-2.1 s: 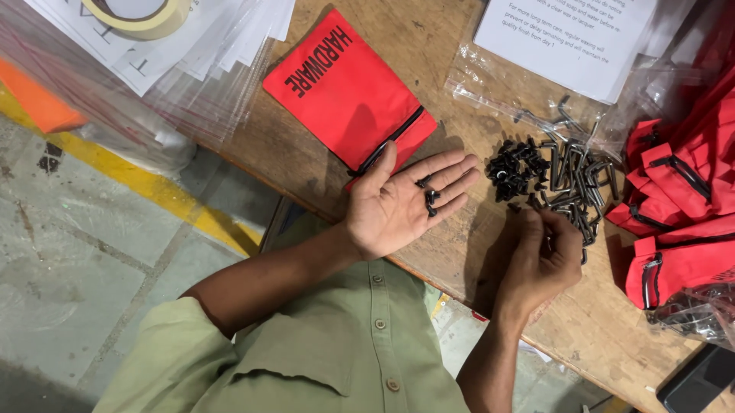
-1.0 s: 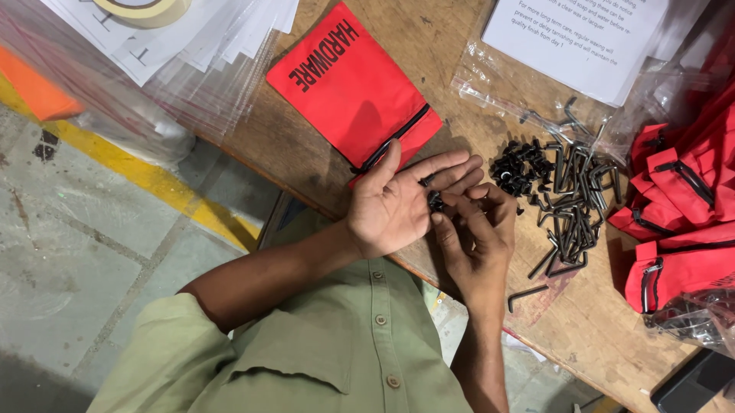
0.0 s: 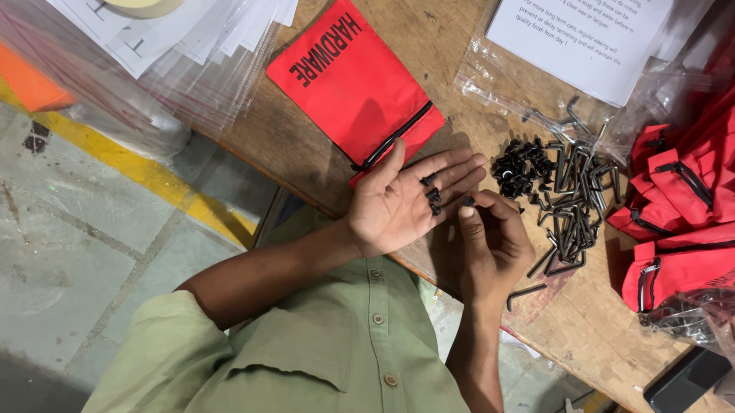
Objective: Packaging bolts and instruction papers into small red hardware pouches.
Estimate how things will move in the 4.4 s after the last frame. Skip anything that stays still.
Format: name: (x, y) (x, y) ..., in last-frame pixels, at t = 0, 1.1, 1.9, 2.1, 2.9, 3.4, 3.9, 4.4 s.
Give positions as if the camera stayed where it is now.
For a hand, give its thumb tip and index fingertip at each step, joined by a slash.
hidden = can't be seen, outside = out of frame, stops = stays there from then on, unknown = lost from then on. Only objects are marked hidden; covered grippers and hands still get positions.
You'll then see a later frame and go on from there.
red hardware pouch: (354, 89) (354, 89) (354, 89) (354, 89) (354, 89) (354, 89) (365, 96) (375, 96)
handful of black bolts: (432, 195) (431, 193) (432, 192) (434, 192) (433, 191) (434, 185) (435, 179) (415, 138)
left hand: (394, 139)/(469, 150) (393, 139)/(467, 149) (394, 138)/(469, 150) (391, 136)/(469, 148) (394, 138)/(469, 150) (485, 216)/(507, 175) (389, 140)/(387, 130) (398, 136)/(396, 122)
right hand: (465, 212)/(477, 196) (479, 216)/(489, 203) (478, 210)/(488, 201) (448, 211)/(455, 199) (445, 217)/(462, 198) (497, 201)/(466, 177) (483, 152)/(426, 142) (481, 109)/(414, 117)

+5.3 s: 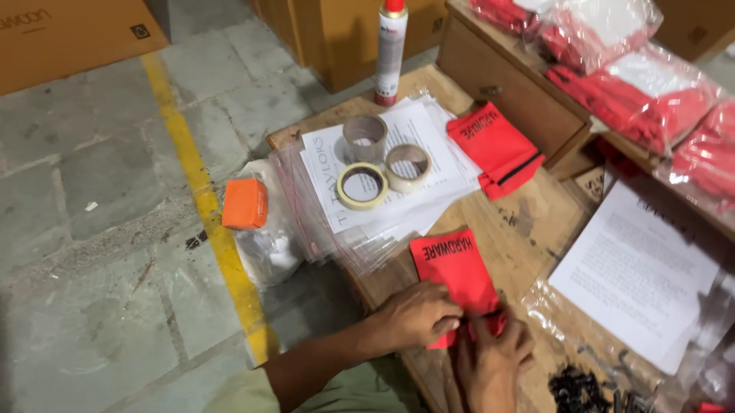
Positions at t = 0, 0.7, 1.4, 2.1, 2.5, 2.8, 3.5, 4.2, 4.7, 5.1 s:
red hardware pouch: (456, 279) (445, 301) (449, 291) (459, 256) (476, 146) (496, 167) stops
left hand: (454, 322)/(451, 317) (427, 334)/(416, 327) (417, 333)/(418, 306) (410, 328)/(427, 297) (411, 325)/(425, 302) (421, 327)/(435, 311) (471, 373)/(480, 365) (473, 386)/(480, 380) stops
right hand: (464, 337)/(476, 307) (438, 341)/(442, 337) (454, 337)/(455, 331) (490, 277)/(490, 256) (524, 176)/(535, 165) (537, 263)/(542, 255) outside outside outside (590, 352)/(606, 318)

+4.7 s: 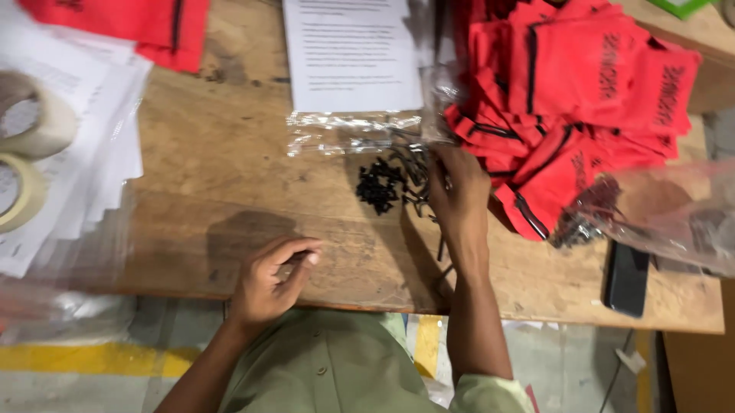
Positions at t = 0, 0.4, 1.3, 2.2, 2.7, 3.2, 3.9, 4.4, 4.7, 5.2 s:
white instruction sheet: (350, 48) (350, 48) (350, 48) (354, 18) (353, 22) (359, 30) (260, 247) (165, 228) (131, 249) (166, 278)
left hand: (313, 255)/(316, 243) (311, 258)/(314, 244) (316, 264)/(320, 251) (319, 267)/(323, 253) (318, 270)/(324, 256) (317, 269)/(321, 255) (151, 266)/(177, 233) (97, 302)/(60, 277) (49, 370)/(29, 335) (70, 333)/(94, 259)
right hand: (433, 162)/(434, 149) (378, 130)/(367, 90) (357, 125)/(352, 109) (349, 112)/(344, 107) (348, 97)/(343, 96) (373, 96)/(364, 95) (186, 299)/(166, 273) (293, 245)/(314, 187) (282, 267)/(278, 192) (239, 242)/(221, 211)

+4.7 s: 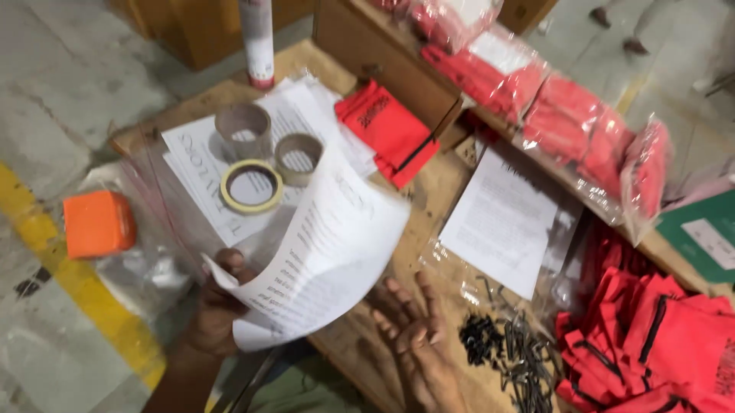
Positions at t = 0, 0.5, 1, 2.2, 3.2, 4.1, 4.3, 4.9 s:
white instruction sheet: (327, 252) (325, 284) (345, 271) (343, 274) (347, 279) (334, 292) (334, 296) (338, 301)
left hand: (230, 297)/(239, 266) (261, 281)/(291, 243) (296, 293)/(309, 245) (306, 262)/(312, 243) (308, 259)/(319, 246) (306, 259)/(309, 252) (307, 260)/(303, 245) (301, 281)/(324, 252)
right hand: (417, 329)/(420, 273) (405, 292)/(371, 262) (386, 291)/(379, 263) (377, 314)/(354, 281) (392, 329)/(346, 300) (359, 364)/(354, 293) (340, 282)/(352, 240) (344, 268)/(360, 233)

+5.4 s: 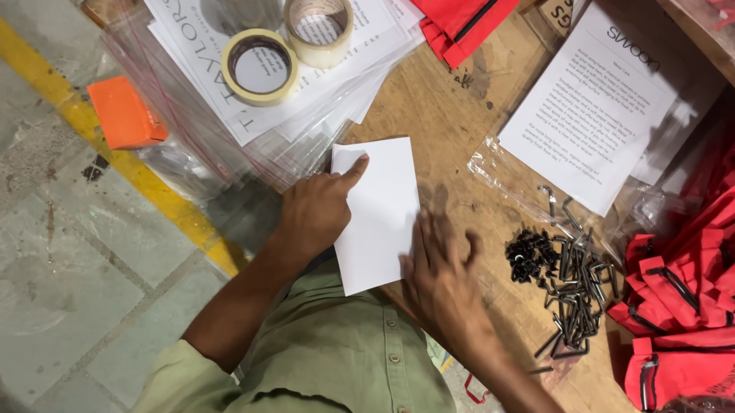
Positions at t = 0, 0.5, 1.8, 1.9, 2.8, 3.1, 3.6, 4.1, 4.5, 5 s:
white instruction sheet: (377, 215) (405, 226) (409, 170) (408, 169) (408, 168) (408, 168) (417, 171) (418, 172) (413, 173) (410, 181)
left hand: (336, 196)/(364, 158) (362, 190)/(409, 157) (392, 242)/(389, 225) (392, 242)/(390, 224) (395, 242)/(391, 220) (396, 241)/(396, 219) (421, 226)/(411, 221) (421, 227)/(410, 219) (418, 227)/(401, 221) (442, 191)/(405, 182)
right hand: (405, 256)/(421, 220) (439, 241)/(454, 204) (420, 227)/(409, 198) (418, 229)/(409, 197) (414, 226)/(408, 195) (415, 227)/(410, 194) (463, 228)/(479, 193) (462, 252)/(472, 222) (447, 253)/(455, 219) (445, 251)/(455, 221)

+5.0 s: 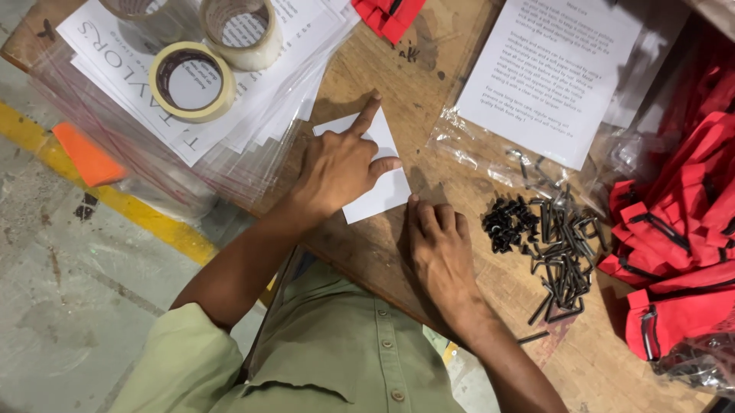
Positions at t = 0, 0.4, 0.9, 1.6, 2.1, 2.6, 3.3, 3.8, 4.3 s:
white instruction sheet: (362, 163) (355, 153) (360, 147) (365, 152) (340, 142) (374, 209) (444, 202) (438, 213) (407, 210)
red hardware pouch: hidden hidden outside outside outside (356, 132) (350, 144) (340, 142) (333, 140)
left hand: (397, 166)/(360, 165) (369, 179)/(358, 173) (362, 194)/(354, 185) (344, 186)/(356, 144) (328, 183)/(329, 145) (353, 221)/(359, 196) (367, 198)/(370, 158) (364, 185)/(366, 168) (375, 176)/(369, 170)
right hand: (413, 228)/(416, 196) (380, 140)/(381, 125) (382, 179)/(405, 165) (608, 153)/(644, 139) outside (421, 230)/(450, 148) (462, 229)/(486, 199) (432, 242)/(436, 225) (407, 235)/(409, 216)

